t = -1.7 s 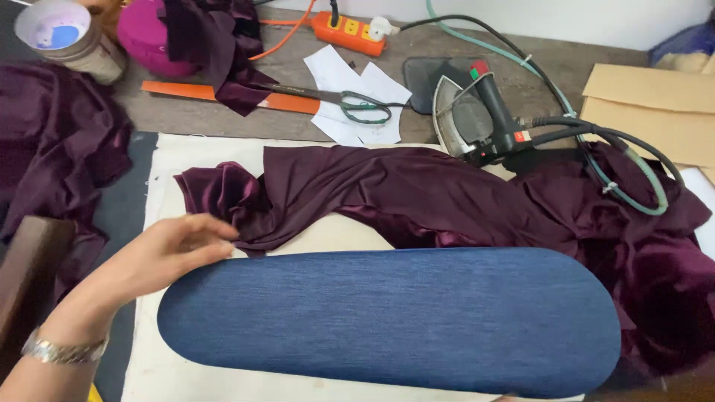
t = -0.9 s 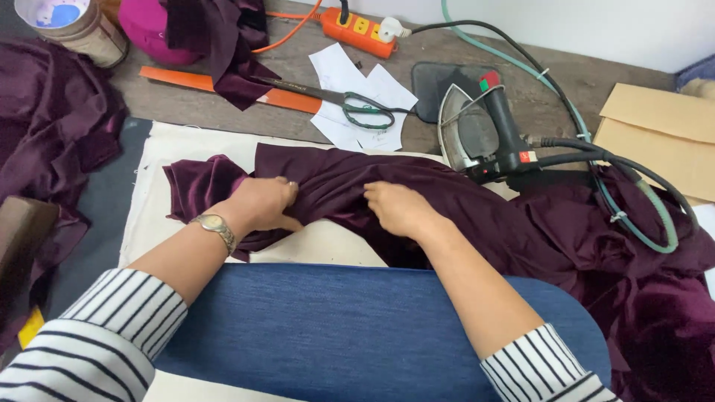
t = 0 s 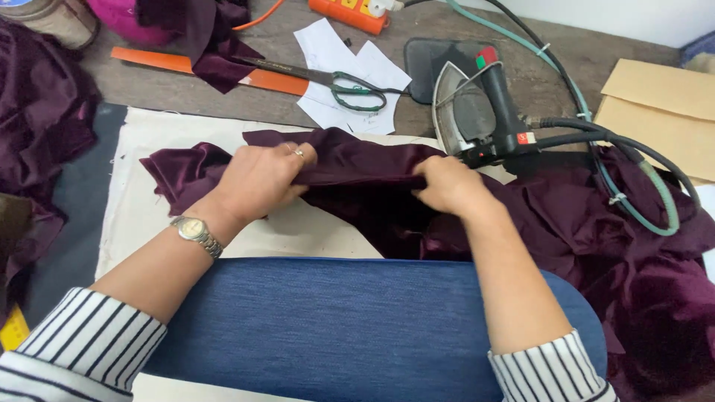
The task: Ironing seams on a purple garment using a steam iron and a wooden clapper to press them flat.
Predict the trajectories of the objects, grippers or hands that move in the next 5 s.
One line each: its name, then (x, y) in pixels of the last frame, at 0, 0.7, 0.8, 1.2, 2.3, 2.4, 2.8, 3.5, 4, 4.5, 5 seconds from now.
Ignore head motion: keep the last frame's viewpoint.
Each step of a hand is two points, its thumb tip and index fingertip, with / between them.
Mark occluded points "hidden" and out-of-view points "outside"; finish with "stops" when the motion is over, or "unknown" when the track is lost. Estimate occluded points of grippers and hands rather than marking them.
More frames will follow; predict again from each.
purple garment: (436, 218) (481, 208) (482, 209) (508, 246) (450, 299) (450, 299) (442, 302) (429, 304) (426, 305) (437, 309) (424, 300)
left hand: (301, 190)/(299, 168) (274, 155)/(287, 149) (269, 153)/(286, 145) (146, 186)/(191, 190) (108, 311)/(134, 264) unknown
right hand: (413, 196)/(409, 182) (654, 256)/(622, 263) (656, 243)/(620, 258) unknown

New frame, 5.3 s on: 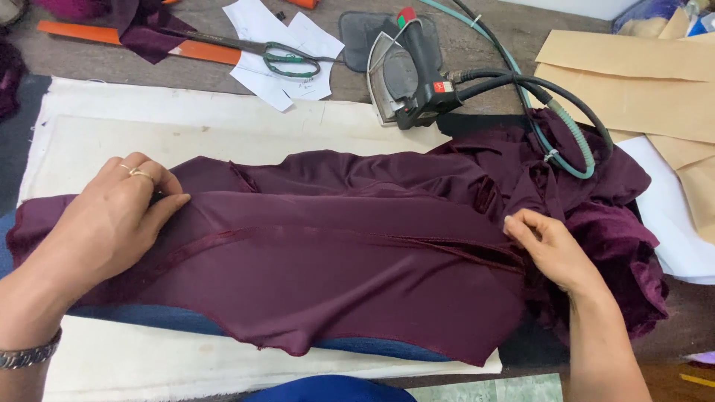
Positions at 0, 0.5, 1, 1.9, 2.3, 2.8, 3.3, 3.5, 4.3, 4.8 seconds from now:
purple garment: (357, 246) (360, 243) (362, 243) (361, 248) (360, 245) (358, 242) (362, 230) (369, 231) (356, 238) (355, 242)
left hand: (184, 199)/(172, 201) (181, 200)/(170, 201) (162, 195)/(148, 192) (305, 310)/(306, 286) (435, 319)/(423, 327) (434, 345)/(415, 345) (346, 305)/(347, 305) (186, 213)/(183, 206) (59, 235)/(35, 259) (39, 233)/(19, 252)
right hand: (505, 221)/(514, 238) (493, 217)/(499, 222) (484, 201)/(481, 207) (526, 234)/(502, 225) (508, 237)/(503, 251) (503, 230)/(495, 233) (466, 210)/(458, 172) (445, 208)/(429, 177) (301, 187)/(305, 192) (307, 181)/(311, 186)

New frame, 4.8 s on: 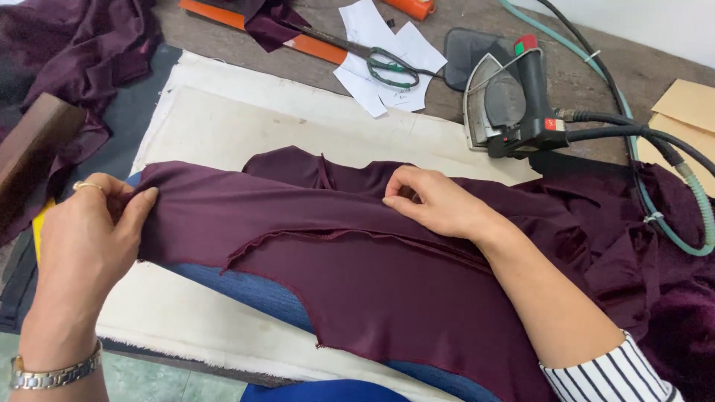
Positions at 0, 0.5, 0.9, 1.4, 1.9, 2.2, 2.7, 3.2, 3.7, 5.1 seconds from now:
purple garment: (413, 262) (433, 263) (463, 285) (437, 272) (441, 269) (441, 265) (437, 265) (442, 267) (434, 269) (428, 275)
left hand: (150, 193)/(131, 205) (136, 175)/(131, 148) (425, 283)/(453, 253) (420, 296)/(426, 249) (406, 292)/(409, 244) (406, 289)/(410, 243) (404, 289)/(407, 243) (405, 290)/(407, 245) (399, 286)/(403, 245) (275, 210)/(288, 190)
right hand: (390, 197)/(392, 202) (513, 218)/(505, 207) (533, 254)/(520, 227) (513, 260)/(500, 237) (484, 222)/(463, 212) (433, 214)/(429, 232) (432, 214)/(447, 228) (467, 176)/(452, 180) (413, 294)/(400, 238) (375, 294)/(354, 239)

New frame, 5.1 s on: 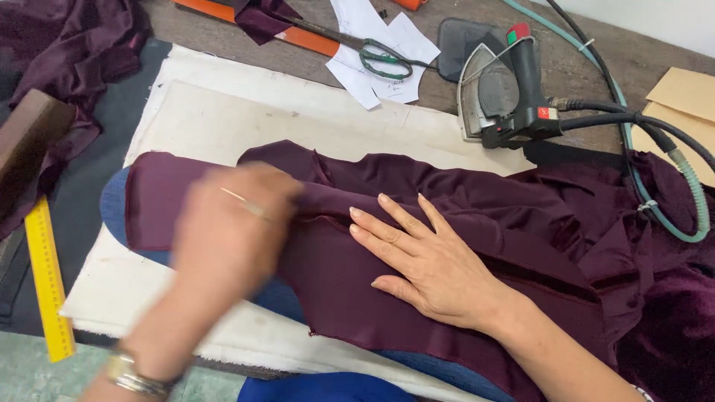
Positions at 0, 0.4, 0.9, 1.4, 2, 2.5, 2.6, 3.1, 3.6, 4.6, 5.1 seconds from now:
purple garment: (425, 262) (422, 259) (413, 249) (417, 245) (402, 242) (401, 248) (401, 251) (397, 247) (368, 258) (342, 257) (351, 255)
steam iron: (505, 95) (505, 95) (505, 95) (505, 95) (509, 91) (598, 222) (580, 262) (531, 279) (455, 245) (400, 212) (463, 220)
left hand: (271, 200)/(284, 181) (328, 243)/(338, 225) (356, 250)/(356, 223) (355, 241)/(354, 215) (351, 245)/(350, 217) (342, 237)/(342, 219) (340, 236)/(342, 219) (332, 245)/(345, 218) (305, 255)/(322, 224) (275, 261)/(287, 231) (270, 261)/(278, 234)
right hand: (372, 282)/(351, 228) (372, 283)/(353, 228) (440, 270)/(427, 213) (544, 59)/(557, 57) (516, 39)/(522, 65) (638, 162)/(692, 214) (624, 226)/(665, 265) (543, 268)/(555, 283) (451, 235)/(487, 247) (411, 203)/(468, 186) (469, 206)/(502, 206)

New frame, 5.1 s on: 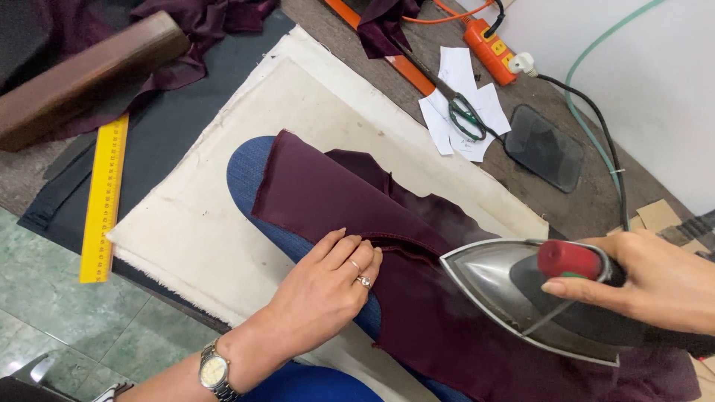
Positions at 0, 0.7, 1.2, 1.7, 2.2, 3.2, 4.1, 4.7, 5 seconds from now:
purple garment: (419, 285) (392, 283) (409, 274) (388, 284) (381, 293) (459, 305) stops
steam iron: (542, 296) (474, 263) (525, 273) (466, 262) (444, 263) (422, 264) (644, 350) (649, 354) (577, 326)
wooden clapper: (89, 80) (89, 80) (89, 80) (89, 80) (89, 80) (64, 75) (345, 235) (414, 226) (345, 182)
left hand: (362, 268)/(378, 248) (343, 248)/(354, 229) (340, 244)/(355, 245) (333, 268)/(346, 250) (313, 282)/(323, 270) (130, 94)/(101, 65) (367, 269)/(391, 204) (405, 265)/(440, 223) (347, 223)/(361, 170)
right hand: (546, 285)/(568, 294) (477, 264)/(542, 257) (538, 259)/(558, 273) (472, 250)/(511, 259) (449, 260)/(515, 246) (453, 288)/(465, 282) (683, 304)/outside (689, 324)/outside (600, 327)/(612, 340)

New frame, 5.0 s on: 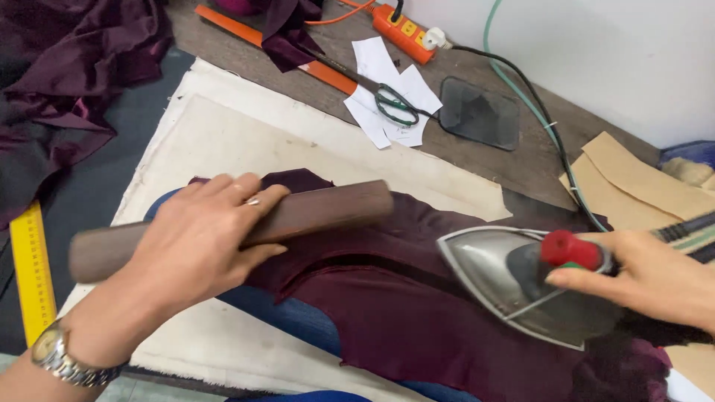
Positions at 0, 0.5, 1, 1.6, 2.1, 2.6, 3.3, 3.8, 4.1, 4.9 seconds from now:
purple garment: (408, 290) (408, 290) (408, 290) (408, 290) (408, 290) (408, 290) (447, 277) (454, 288) (425, 317) (488, 320)
steam iron: (534, 281) (455, 264) (566, 292) (532, 163) (494, 146) stops
wooden clapper: (232, 229) (222, 234) (292, 225) (391, 232) (392, 226) (188, 112) (261, 160) stops
left hand: (284, 250)/(284, 194) (271, 250)/(269, 193) (308, 259)/(316, 201) (395, 279)/(414, 245) (394, 286)/(412, 244) (136, 164)/(152, 150) (244, 170)/(208, 200) (226, 175)/(217, 185) (113, 212)/(115, 213) (211, 216)/(173, 195)
right hand: (552, 277)/(567, 285) (461, 285)/(492, 272) (584, 277)/(592, 280) (534, 122)/(544, 143) (506, 110)/(504, 132) (547, 268)/(530, 273) (537, 291)/(528, 302) (561, 296)/(573, 322) (661, 401)/outside (548, 286)/(523, 289)

